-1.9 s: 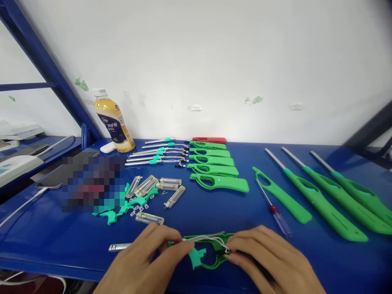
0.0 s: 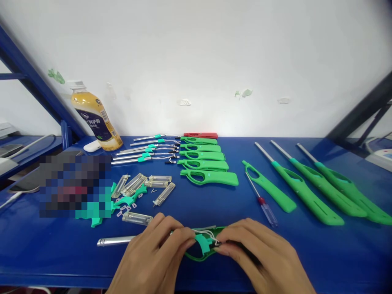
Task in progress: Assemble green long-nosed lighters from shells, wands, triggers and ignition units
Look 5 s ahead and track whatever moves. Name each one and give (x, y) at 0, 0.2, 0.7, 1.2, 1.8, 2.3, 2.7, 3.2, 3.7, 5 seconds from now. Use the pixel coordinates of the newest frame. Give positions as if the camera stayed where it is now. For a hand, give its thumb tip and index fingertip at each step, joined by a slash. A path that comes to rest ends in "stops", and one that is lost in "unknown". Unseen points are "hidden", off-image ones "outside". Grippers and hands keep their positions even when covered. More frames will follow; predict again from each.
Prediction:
left hand: (178, 234)/(192, 240) (179, 235)/(192, 239) (179, 239)/(194, 242) (178, 243)/(195, 240) (174, 235)/(200, 231) (175, 234)/(198, 230) (180, 239)/(198, 228) (190, 243)/(199, 236) (191, 244)/(204, 233) (192, 247)/(204, 234)
right hand: (219, 242)/(216, 248) (220, 243)/(217, 248) (220, 243)/(220, 240) (219, 246)/(220, 242) (223, 242)/(217, 241) (221, 242)/(218, 244) (221, 240)/(217, 245) (221, 239)/(218, 245) (221, 237)/(217, 245) (227, 237)/(217, 242)

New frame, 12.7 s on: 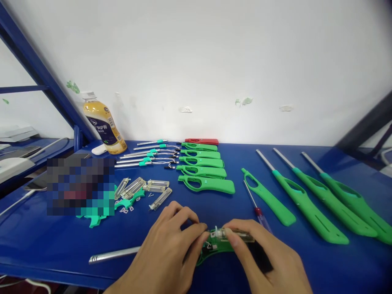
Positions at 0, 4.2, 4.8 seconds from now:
open green lighter shell with metal wand: (211, 245) (208, 254) (205, 254)
left hand: (200, 230)/(207, 241) (184, 250)/(193, 232) (181, 255)/(187, 242)

